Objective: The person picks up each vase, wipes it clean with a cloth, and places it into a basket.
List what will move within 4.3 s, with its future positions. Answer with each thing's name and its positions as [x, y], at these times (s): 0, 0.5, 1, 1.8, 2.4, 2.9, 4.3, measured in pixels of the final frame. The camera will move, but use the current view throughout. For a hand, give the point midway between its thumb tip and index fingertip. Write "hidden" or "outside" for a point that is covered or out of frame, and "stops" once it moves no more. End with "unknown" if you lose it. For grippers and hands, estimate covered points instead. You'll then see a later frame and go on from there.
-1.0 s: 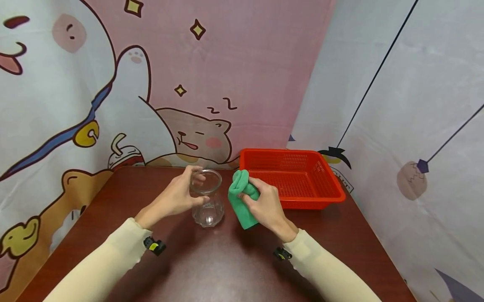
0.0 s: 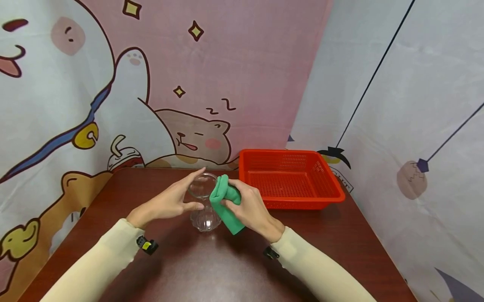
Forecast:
green cloth: [225, 204] [221, 204] [221, 210] [225, 222] [225, 227] [226, 228] [219, 214]
right hand: [227, 192] [225, 193] [223, 202] [229, 218] [234, 223] [231, 219] [219, 204]

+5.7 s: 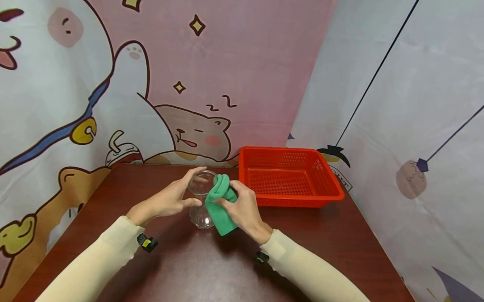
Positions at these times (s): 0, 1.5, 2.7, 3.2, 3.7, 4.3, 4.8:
green cloth: [220, 204] [224, 221] [226, 226] [226, 226] [226, 225] [223, 215] [220, 208]
right hand: [222, 194] [226, 215] [231, 217] [229, 217] [228, 215] [223, 205] [221, 196]

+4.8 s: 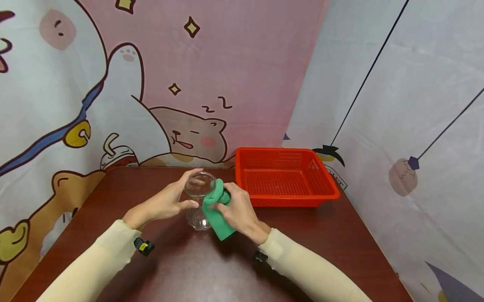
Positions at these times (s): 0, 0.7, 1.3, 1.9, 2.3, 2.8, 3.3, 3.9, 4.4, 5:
green cloth: [217, 209] [218, 203] [218, 204] [217, 207] [217, 212] [219, 217] [222, 225] stops
right hand: [218, 197] [220, 191] [220, 193] [218, 197] [218, 203] [220, 210] [224, 217] [227, 218] [225, 217] [224, 214]

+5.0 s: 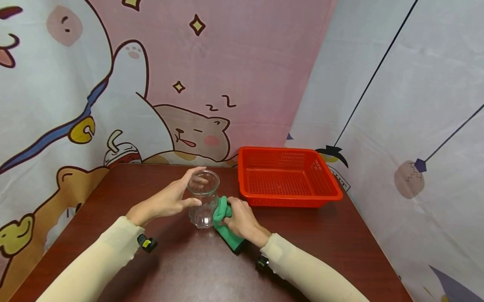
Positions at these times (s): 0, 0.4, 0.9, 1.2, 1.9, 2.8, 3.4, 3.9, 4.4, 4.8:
green cloth: [225, 223] [222, 216] [220, 209] [221, 204] [222, 200] [222, 202] [221, 208] [223, 213] [225, 218] [226, 224]
right hand: [226, 213] [224, 204] [221, 198] [222, 192] [224, 189] [224, 191] [221, 199] [224, 207] [226, 211] [228, 217]

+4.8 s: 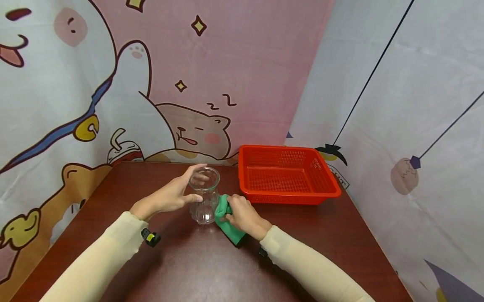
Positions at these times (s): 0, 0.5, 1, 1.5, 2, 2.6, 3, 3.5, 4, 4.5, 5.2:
green cloth: [226, 220] [226, 220] [226, 220] [226, 220] [224, 215] [221, 207] [222, 202] stops
right hand: [229, 214] [230, 214] [230, 214] [229, 214] [227, 206] [223, 198] [223, 192] [225, 188] stops

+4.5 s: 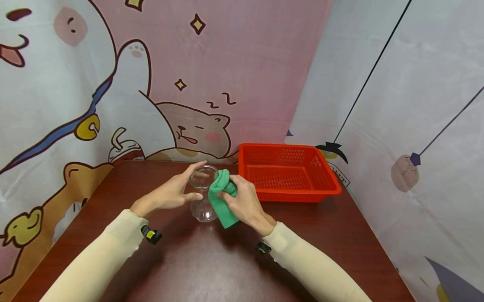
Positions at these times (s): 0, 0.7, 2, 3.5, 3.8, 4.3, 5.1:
green cloth: [223, 198] [225, 199] [233, 197] [222, 201] [222, 202] [221, 207] [224, 219]
right hand: [225, 187] [226, 188] [235, 185] [224, 190] [223, 192] [220, 200] [225, 213]

